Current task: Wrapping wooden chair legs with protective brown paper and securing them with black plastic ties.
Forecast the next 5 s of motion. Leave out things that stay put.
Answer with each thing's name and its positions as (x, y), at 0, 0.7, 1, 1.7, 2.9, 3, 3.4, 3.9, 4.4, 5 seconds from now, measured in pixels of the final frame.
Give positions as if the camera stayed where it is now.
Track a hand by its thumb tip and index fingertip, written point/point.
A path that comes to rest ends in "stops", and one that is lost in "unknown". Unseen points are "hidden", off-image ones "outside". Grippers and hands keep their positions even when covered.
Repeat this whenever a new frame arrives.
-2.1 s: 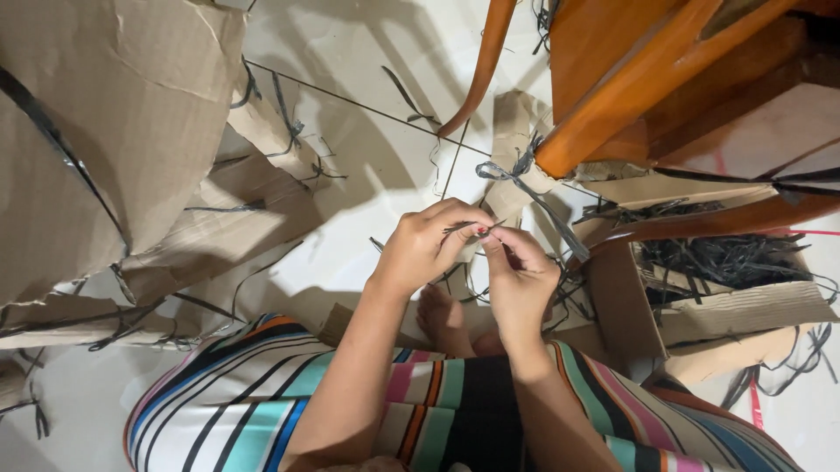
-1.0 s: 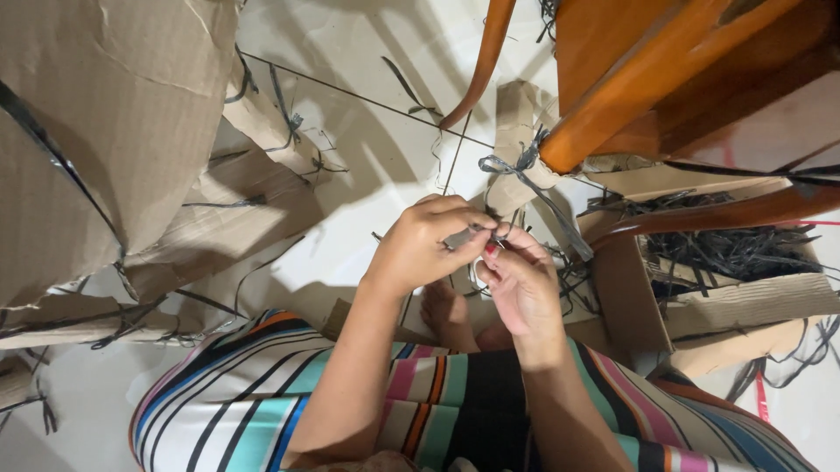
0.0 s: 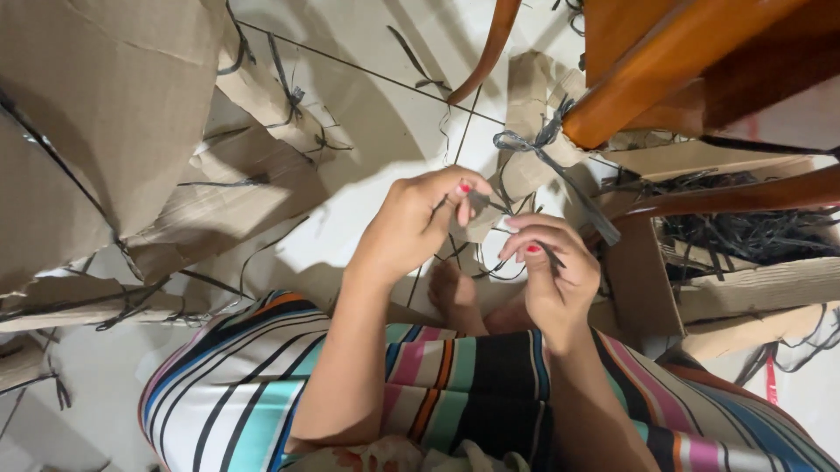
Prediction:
black plastic tie: (509, 214) (503, 187) (504, 191) (514, 214) (511, 195) (510, 195) (505, 199) (507, 192) (515, 197) (507, 197)
left hand: (459, 191)/(484, 199) (425, 146)/(444, 166) (484, 197)/(468, 161) (507, 208)/(511, 204) (504, 194)/(504, 193) (502, 194)/(501, 196) (502, 200)/(501, 198) (495, 221)/(506, 192) (499, 202)/(493, 171) (496, 198)/(484, 193)
right hand: (529, 235)/(504, 246) (541, 211)/(520, 220) (535, 215)/(520, 221) (504, 245)/(487, 253) (519, 207)/(517, 201) (515, 207)/(515, 201) (510, 200)/(507, 199) (516, 199)/(512, 195) (516, 202)/(513, 194) (508, 208)/(510, 204)

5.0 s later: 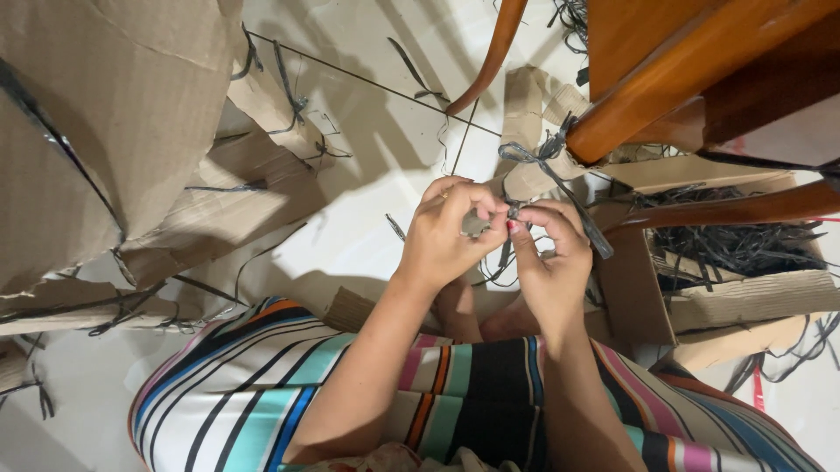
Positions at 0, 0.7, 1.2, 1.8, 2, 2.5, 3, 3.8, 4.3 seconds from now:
black plastic tie: hidden hidden hidden (442, 244) (442, 251) (455, 247) (488, 247) (535, 205) (494, 218)
left hand: (502, 211)/(491, 206) (487, 184)/(477, 195) (458, 188)/(452, 181) (437, 261)/(435, 254) (435, 266)/(438, 260) (446, 264)/(447, 265) (447, 245)/(451, 241) (486, 218)/(476, 189) (486, 216)/(480, 186)
right hand: (512, 221)/(514, 217) (537, 240)/(533, 240) (531, 247)/(523, 247) (458, 272)/(453, 263) (461, 273)/(453, 266) (459, 268)/(456, 245) (535, 263)/(528, 254) (547, 221)/(552, 202) (501, 209)/(504, 204)

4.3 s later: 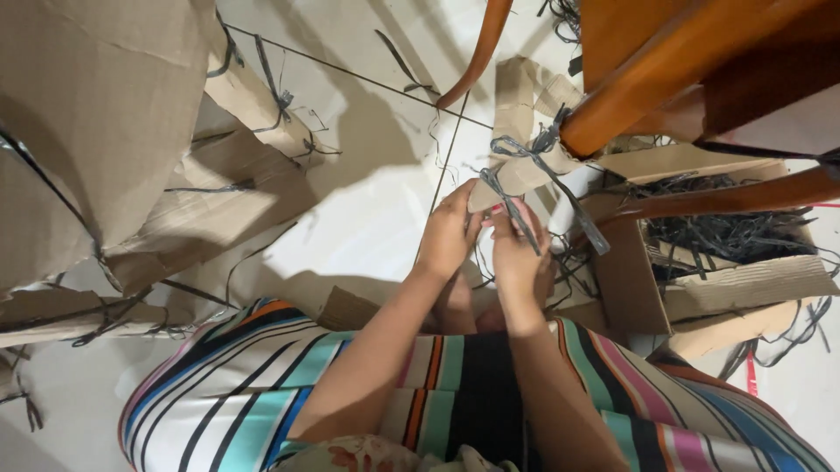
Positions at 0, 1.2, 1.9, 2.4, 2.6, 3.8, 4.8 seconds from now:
black plastic tie: (488, 212) (450, 194) (477, 224) (477, 239) (481, 233) (469, 216) (473, 222)
left hand: (481, 211)/(474, 180) (423, 195)/(440, 193) (465, 257)/(474, 248) (472, 235)/(480, 231) (468, 232)/(482, 225) (468, 209)/(464, 202) (428, 203)/(443, 205)
right hand: (496, 203)/(498, 198) (472, 217)/(492, 203) (498, 224)/(494, 212) (487, 241)/(479, 237) (478, 251)/(470, 251) (480, 230)/(464, 228) (496, 230)/(487, 227)

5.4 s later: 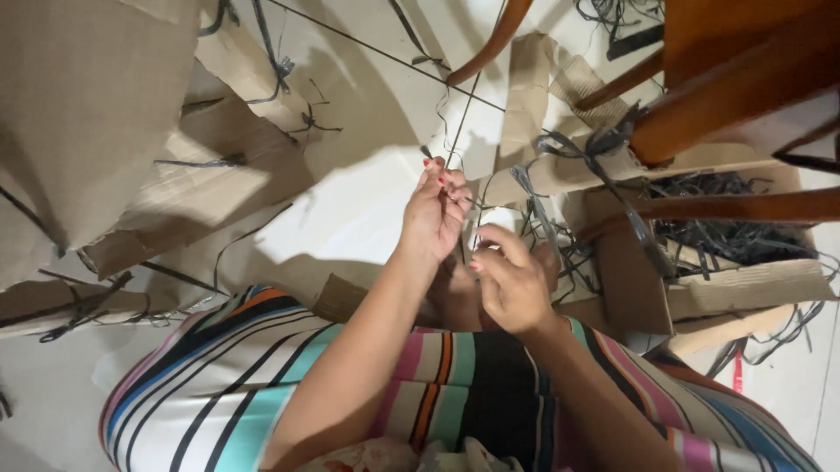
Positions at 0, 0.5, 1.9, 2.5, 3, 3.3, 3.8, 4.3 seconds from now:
black plastic tie: (479, 210) (482, 195) (503, 210) (498, 216) (494, 207) stops
left hand: (429, 163)/(438, 160) (412, 152)/(412, 156) (488, 213)/(493, 207) (494, 210)/(487, 201) (494, 215)/(487, 201) (484, 213)/(480, 200) (485, 217)/(486, 200) (492, 207)/(486, 198)
right hand: (477, 258)/(473, 263) (519, 219)/(517, 231) (507, 235)/(507, 251) (492, 238)/(485, 262) (508, 221)/(504, 215) (491, 215)/(488, 206) (492, 213)/(499, 210) (494, 215)/(496, 212)

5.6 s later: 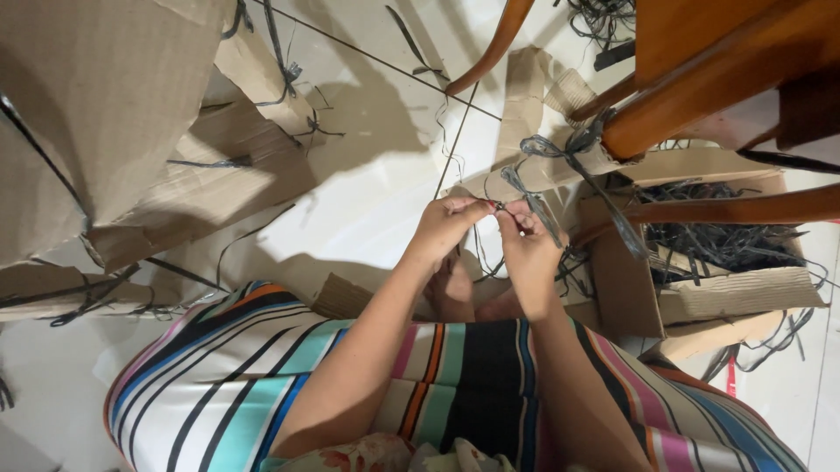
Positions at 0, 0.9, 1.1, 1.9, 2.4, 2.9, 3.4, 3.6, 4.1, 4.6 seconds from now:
black plastic tie: hidden hidden hidden hidden hidden hidden hidden (515, 242) (493, 244) (479, 228)
left hand: (493, 209)/(490, 208) (489, 220)/(486, 210) (486, 219)/(485, 207) (491, 210)/(494, 208) (493, 210)/(494, 208) (464, 194)/(466, 189) (442, 221)/(447, 214) (448, 222)/(452, 201) (478, 217)/(474, 182) (479, 216)/(472, 184)
right hand: (501, 214)/(504, 212) (499, 208)/(505, 203) (505, 207)/(516, 200) (502, 217)/(528, 197) (505, 213)/(524, 198) (523, 218)/(535, 203) (497, 253)/(492, 244) (520, 234)/(516, 222) (511, 223)/(510, 224) (488, 210)/(493, 209)

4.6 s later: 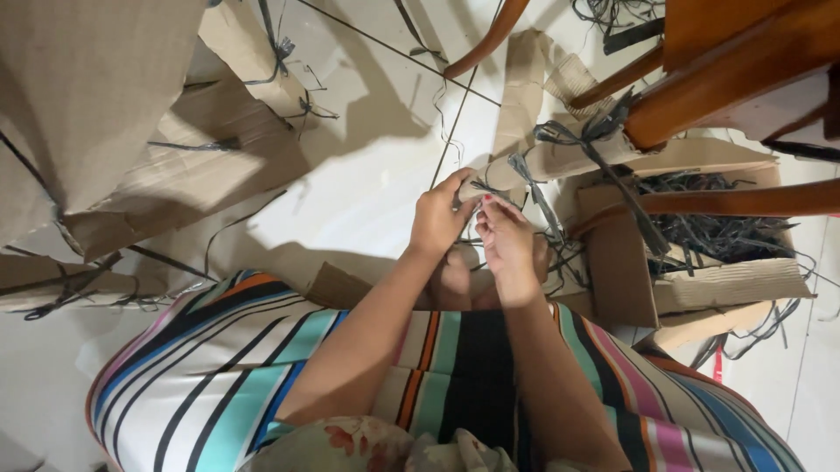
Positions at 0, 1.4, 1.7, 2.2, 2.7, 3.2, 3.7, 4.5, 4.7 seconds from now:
black plastic tie: (475, 216) (461, 221) (448, 205) (434, 135) (419, 131) (413, 151) (439, 171) (435, 176) (443, 175)
left hand: (476, 204)/(469, 171) (458, 196)/(468, 179) (445, 187)/(456, 175) (441, 143)/(440, 137) (419, 129)/(430, 133) (400, 148)/(415, 155) (441, 187)/(447, 184) (435, 175)/(434, 168) (443, 169)/(439, 164)
right hand: (485, 198)/(490, 198) (469, 206)/(480, 203) (454, 202)/(467, 193) (450, 174)/(463, 154) (430, 156)/(443, 168) (437, 152)/(439, 156) (441, 158)/(442, 152) (432, 182)/(432, 188) (446, 187)/(441, 192)

